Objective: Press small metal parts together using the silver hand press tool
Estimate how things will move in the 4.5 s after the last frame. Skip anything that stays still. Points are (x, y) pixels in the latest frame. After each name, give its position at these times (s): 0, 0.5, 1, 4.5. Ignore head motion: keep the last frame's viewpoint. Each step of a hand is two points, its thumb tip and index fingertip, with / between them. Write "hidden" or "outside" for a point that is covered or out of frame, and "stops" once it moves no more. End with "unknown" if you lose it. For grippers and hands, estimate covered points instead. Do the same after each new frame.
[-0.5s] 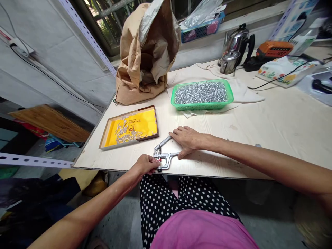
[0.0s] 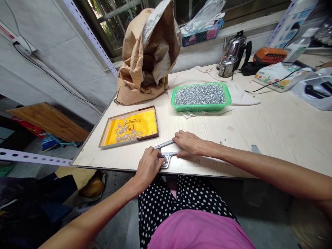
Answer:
silver hand press tool: (167, 154) (173, 150) (162, 148) (161, 158)
left hand: (164, 158)/(162, 156) (176, 155)/(174, 150) (179, 162)/(178, 149) (118, 135)/(119, 141)
right hand: (178, 156)/(177, 145) (180, 153)/(180, 149) (177, 149)/(177, 141) (178, 159)/(172, 157)

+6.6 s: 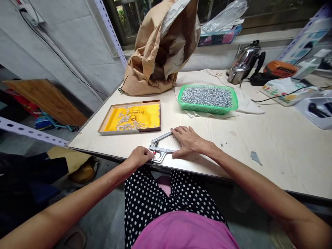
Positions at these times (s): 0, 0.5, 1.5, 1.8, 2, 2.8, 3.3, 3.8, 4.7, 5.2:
left hand: (155, 156)/(152, 161) (153, 155)/(151, 159) (177, 147)/(172, 145) (174, 152)/(171, 138) (163, 153)/(160, 141) (152, 154)/(151, 156) (144, 158)/(144, 158) (186, 82)/(182, 85) (143, 123)/(142, 127) (151, 146)/(150, 147)
right hand: (173, 157)/(171, 131) (174, 154)/(175, 144) (177, 144)/(178, 146) (179, 150)/(174, 135) (171, 131)/(168, 124) (171, 150)/(171, 153) (174, 150)/(169, 152) (173, 152)/(169, 152) (171, 151)/(169, 154) (168, 151)/(170, 152)

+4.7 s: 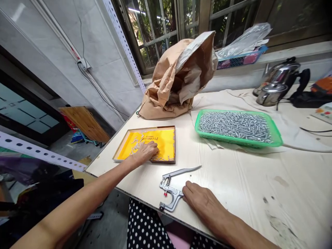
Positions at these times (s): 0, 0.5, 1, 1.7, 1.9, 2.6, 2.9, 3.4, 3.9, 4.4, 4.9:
silver hand press tool: (174, 190) (175, 189) (175, 187) (173, 188) (173, 188) (175, 187) (175, 188) (189, 185) (176, 180) (173, 187) (178, 189)
left hand: (157, 152)/(156, 155) (164, 188)/(163, 188) (170, 198)/(164, 202) (171, 206)/(163, 206) (172, 206)/(163, 205) (173, 206)/(163, 205) (171, 198)/(166, 201) (193, 197)/(191, 187) (197, 206)/(195, 187) (209, 229)/(205, 207) (206, 232)/(206, 210)
right hand: (188, 196)/(187, 201) (185, 196)/(187, 197) (186, 196)/(187, 198) (188, 197)/(187, 199) (188, 197)/(186, 199) (193, 202)/(189, 169) (194, 199)/(195, 185) (196, 196)/(198, 191) (195, 193)/(195, 180) (175, 183)/(174, 182) (147, 180)/(145, 182)

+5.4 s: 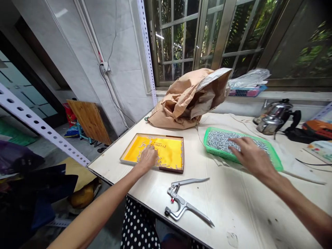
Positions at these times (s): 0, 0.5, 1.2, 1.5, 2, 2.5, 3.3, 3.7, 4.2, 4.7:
silver hand press tool: (181, 200) (181, 198) (181, 196) (181, 199) (182, 199) (183, 199) (191, 190) (181, 191) (178, 196) (177, 201)
left hand: (155, 153)/(156, 156) (159, 153)/(158, 154) (177, 202)/(170, 205) (180, 209)/(170, 209) (180, 209)/(171, 210) (180, 202)/(176, 200) (200, 195)/(195, 190) (211, 230)/(211, 211) outside (154, 155)/(155, 159)
right hand: (230, 146)/(227, 142) (194, 209)/(192, 208) (194, 206)/(195, 207) (195, 211)/(196, 204) (204, 221)/(194, 179) (206, 214)/(194, 187) (202, 196)/(204, 193) (204, 181)/(205, 181) (173, 202)/(174, 202) (213, 143)/(212, 144)

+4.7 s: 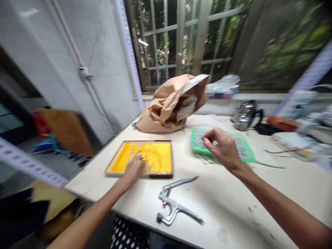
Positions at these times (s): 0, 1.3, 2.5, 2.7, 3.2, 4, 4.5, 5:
silver hand press tool: (174, 205) (179, 198) (178, 201) (178, 201) (178, 201) (191, 203) (185, 193) (175, 188)
left hand: (148, 160)/(149, 164) (174, 204)/(167, 207) (170, 212)/(165, 213) (174, 213)/(167, 214) (174, 213)/(166, 214) (191, 211)/(195, 195) (191, 196)/(189, 195) (195, 213)/(199, 202)
right hand: (204, 143)/(203, 144) (194, 208)/(193, 210) (195, 208)/(193, 211) (194, 209)/(193, 210) (196, 216)/(190, 178) (199, 211)/(197, 202) (195, 198)/(196, 196) (198, 185)/(197, 183)

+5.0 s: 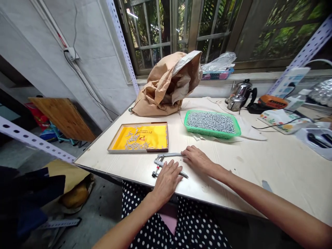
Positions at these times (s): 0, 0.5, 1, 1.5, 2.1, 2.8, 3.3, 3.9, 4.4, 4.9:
silver hand press tool: (164, 163) (162, 167) (164, 170) (160, 167) stops
left hand: (180, 179)/(184, 171) (178, 181)/(181, 173) (156, 170)/(155, 172) (148, 166)/(149, 170) (169, 130)/(171, 132) (159, 172)/(160, 173) (134, 175)/(135, 177) (133, 171)/(134, 173) (149, 167)/(150, 171) (153, 170)/(150, 174)
right hand: (184, 159)/(183, 158) (163, 147)/(165, 144) (163, 147)/(162, 145) (177, 144)/(173, 140) (197, 162)/(193, 160) (161, 174)/(156, 176) (148, 157)/(147, 158) (169, 123)/(167, 125) (168, 179)/(169, 175) (171, 171)/(170, 173)

